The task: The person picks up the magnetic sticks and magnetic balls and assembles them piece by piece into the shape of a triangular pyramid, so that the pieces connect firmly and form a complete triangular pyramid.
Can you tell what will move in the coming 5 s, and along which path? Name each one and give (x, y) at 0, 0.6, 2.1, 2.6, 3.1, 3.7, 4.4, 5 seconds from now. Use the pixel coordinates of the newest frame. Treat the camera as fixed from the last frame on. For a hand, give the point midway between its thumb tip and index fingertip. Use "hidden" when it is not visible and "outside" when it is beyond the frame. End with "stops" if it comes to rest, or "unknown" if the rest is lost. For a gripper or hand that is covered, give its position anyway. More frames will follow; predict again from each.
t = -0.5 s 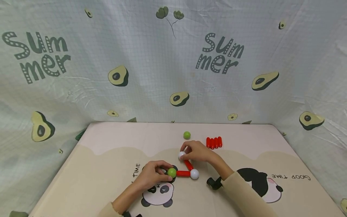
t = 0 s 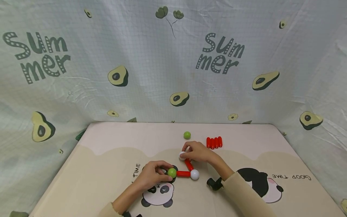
left hand: (171, 172) (169, 175) (170, 174) (170, 174) (169, 174) (170, 149) (197, 137) (206, 141)
right hand: (179, 155) (180, 156) (185, 162) (190, 167) (192, 175) stops

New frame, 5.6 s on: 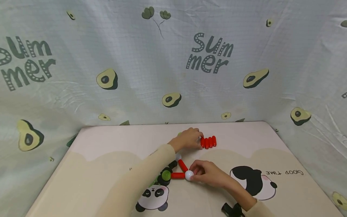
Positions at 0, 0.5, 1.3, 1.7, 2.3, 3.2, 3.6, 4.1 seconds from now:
red magnetic stick: (203, 143) (202, 138) (196, 139) (187, 145) (171, 156) (169, 163) stops
left hand: (200, 143) (200, 139) (195, 140) (186, 142) (170, 155) (168, 164) stops

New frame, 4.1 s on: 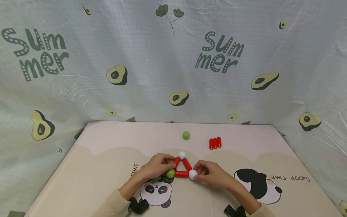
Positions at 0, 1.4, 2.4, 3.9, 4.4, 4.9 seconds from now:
left hand: (174, 163) (171, 170) (170, 171) (167, 174) stops
right hand: (191, 175) (191, 174) (192, 174) (218, 139) stops

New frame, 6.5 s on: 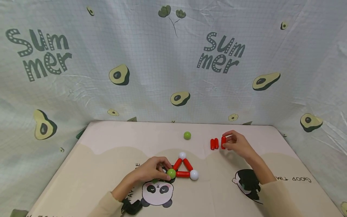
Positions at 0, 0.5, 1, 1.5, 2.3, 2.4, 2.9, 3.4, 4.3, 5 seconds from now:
red magnetic stick: (223, 142) (216, 145) (207, 148) (199, 152) (190, 161) (189, 162) (188, 164) stops
right hand: (220, 139) (212, 142) (205, 145) (197, 150) (187, 160) (186, 161) (185, 163) (185, 165) (187, 163) (186, 166)

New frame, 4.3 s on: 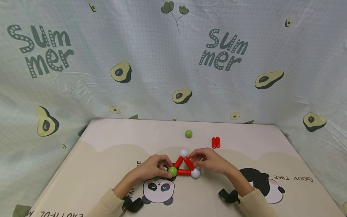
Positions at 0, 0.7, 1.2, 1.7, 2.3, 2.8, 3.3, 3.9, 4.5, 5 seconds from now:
right hand: (189, 161) (187, 164) (190, 160) (202, 147) (217, 135) (216, 137) (216, 140) (217, 142) (219, 142) (220, 143)

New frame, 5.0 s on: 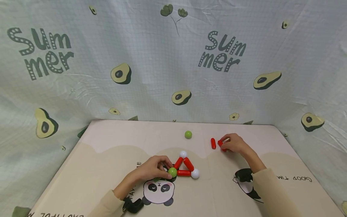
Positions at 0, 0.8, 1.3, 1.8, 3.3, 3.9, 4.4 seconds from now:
red magnetic stick: (222, 146) (212, 138) (201, 140) (192, 145) (183, 153) stops
right hand: (219, 144) (209, 137) (198, 141) (189, 147) (180, 153) stops

